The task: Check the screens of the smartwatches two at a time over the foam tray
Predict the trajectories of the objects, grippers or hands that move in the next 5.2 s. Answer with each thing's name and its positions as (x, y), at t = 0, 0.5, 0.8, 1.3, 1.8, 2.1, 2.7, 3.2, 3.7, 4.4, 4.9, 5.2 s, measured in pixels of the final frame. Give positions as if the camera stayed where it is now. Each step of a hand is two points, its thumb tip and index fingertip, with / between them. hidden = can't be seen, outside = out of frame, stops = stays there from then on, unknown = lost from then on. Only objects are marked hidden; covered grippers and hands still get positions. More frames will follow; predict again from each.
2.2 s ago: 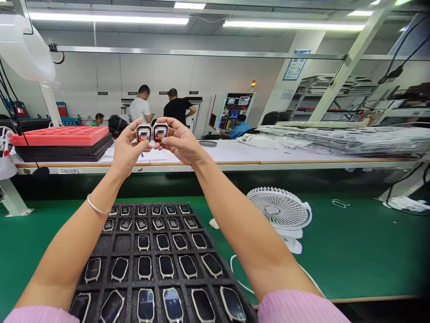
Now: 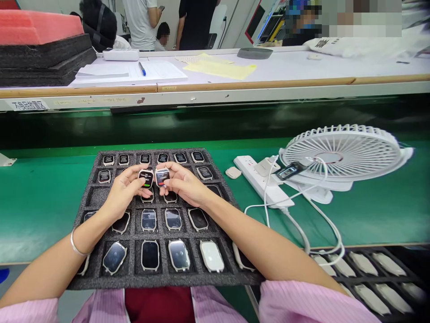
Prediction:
silver smartwatch: (146, 179) (142, 176) (142, 175) (144, 177) (144, 179) (141, 176) (103, 198) (102, 179) stops
silver smartwatch: (163, 177) (168, 172) (168, 172) (163, 177) (165, 177) (162, 176) (122, 193) hidden hidden (123, 177) stops
silver smartwatch: (147, 197) (147, 197) (147, 197) (147, 197) (147, 197) (147, 197) (146, 197) (146, 197) (146, 189) (159, 201) (141, 167) (142, 170)
silver smartwatch: (171, 196) (171, 196) (171, 196) (171, 196) (171, 196) (171, 196) (168, 197) (166, 197) (161, 191) (155, 168) (154, 167) (152, 170)
black foam tray of watches: (159, 206) (159, 206) (159, 206) (159, 206) (159, 206) (159, 206) (159, 206) (159, 206) (159, 206) (157, 185) stops
left hand: (147, 178)/(147, 166) (140, 173)/(142, 165) (138, 172)/(141, 164) (140, 174)/(144, 166) (142, 174)/(146, 166) (150, 184)/(146, 166) (100, 205)/(104, 187) (147, 197)/(141, 197) (152, 189)/(150, 189) (170, 199)/(165, 196) (152, 166)/(145, 163) (149, 174)/(146, 164)
right hand: (162, 183)/(158, 169) (171, 161)/(165, 164) (175, 159)/(164, 163) (170, 162)/(160, 168) (160, 177)/(161, 169) (162, 182)/(158, 166) (119, 205)/(117, 188) (164, 190)/(175, 192) (163, 194)/(164, 195) (157, 171)/(158, 171) (156, 167)/(152, 162) (155, 176)/(151, 165)

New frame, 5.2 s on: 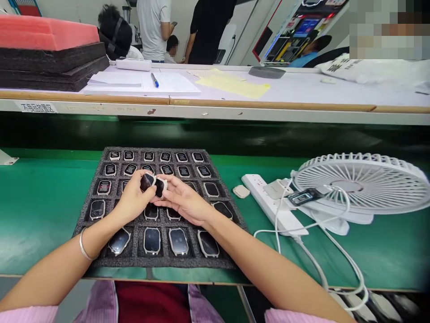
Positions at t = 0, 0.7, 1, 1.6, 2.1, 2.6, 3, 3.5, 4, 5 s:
silver smartwatch: (147, 182) (146, 184) (148, 184) (148, 184) (150, 185) (150, 183) (151, 184) (151, 186) (154, 183) (156, 184)
silver smartwatch: (160, 187) (163, 185) (164, 186) (166, 186) (167, 187) (167, 186) (168, 186) (168, 188) (173, 181) (171, 185)
left hand: (154, 187)/(151, 175) (154, 188)/(150, 175) (155, 188)/(152, 177) (155, 187)/(152, 175) (157, 189)/(154, 176) (157, 189)/(154, 175) (158, 190)/(155, 176) (158, 191)/(156, 177) (154, 178)/(153, 170) (159, 188)/(155, 175)
right hand: (162, 192)/(157, 178) (168, 191)/(160, 174) (169, 192)/(160, 176) (170, 192)/(161, 176) (172, 192)/(162, 177) (173, 192)/(162, 176) (173, 193)/(163, 177) (172, 196)/(163, 179) (174, 181)/(168, 172) (167, 187)/(165, 176)

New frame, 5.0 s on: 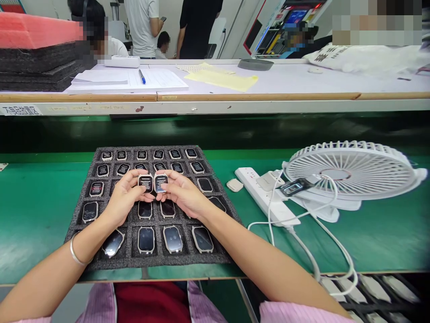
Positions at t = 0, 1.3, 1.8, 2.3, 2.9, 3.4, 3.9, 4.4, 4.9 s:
silver smartwatch: (145, 183) (147, 186) (147, 185) (146, 184) (148, 184) (141, 184) hidden (141, 146) (141, 179)
silver smartwatch: (161, 183) (165, 185) (164, 184) (163, 184) (163, 173) outside hidden (184, 144) (162, 178)
left hand: (149, 187)/(146, 174) (146, 180)/(148, 176) (148, 185)/(148, 176) (150, 184)/(146, 175) (161, 203)/(155, 170) unknown
right hand: (158, 186)/(156, 175) (162, 179)/(160, 176) (159, 186)/(159, 177) (160, 184)/(157, 175) (164, 183)/(161, 162) unknown

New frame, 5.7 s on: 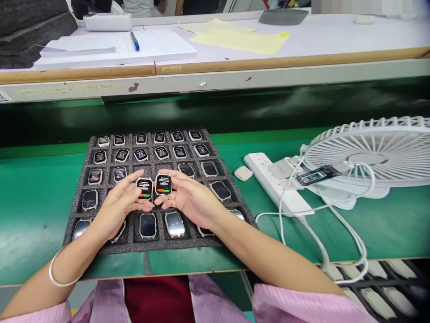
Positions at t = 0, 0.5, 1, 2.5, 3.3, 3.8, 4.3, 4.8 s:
silver smartwatch: (144, 188) (144, 187) (145, 187) (148, 192) (144, 188) (129, 153) hidden hidden
silver smartwatch: (163, 184) (164, 184) (163, 185) (167, 187) (162, 185) (165, 148) hidden hidden
left hand: (144, 186)/(144, 171) (150, 193)/(145, 174) (149, 196)/(145, 175) (147, 194)/(149, 178) (145, 193)/(146, 172) (130, 166)/(131, 127) unknown
right hand: (167, 178)/(160, 172) (165, 194)/(159, 174) (167, 198)/(158, 175) (163, 197)/(160, 177) (166, 176)/(157, 172) (168, 133)/(156, 129) unknown

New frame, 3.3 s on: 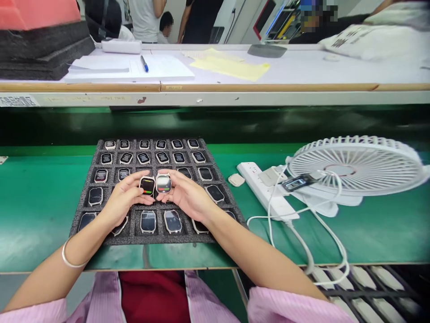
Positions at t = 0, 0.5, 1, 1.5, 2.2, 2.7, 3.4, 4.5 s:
silver smartwatch: (147, 186) (140, 151) hidden hidden (148, 161) (149, 170) (148, 169) (143, 171)
silver smartwatch: (163, 183) (169, 149) hidden hidden (168, 162) (166, 169) (166, 169) (171, 170)
left hand: (148, 189)/(149, 172) (141, 159)/(142, 131) unknown
right hand: (167, 175)/(159, 172) (171, 136)/(162, 133) unknown

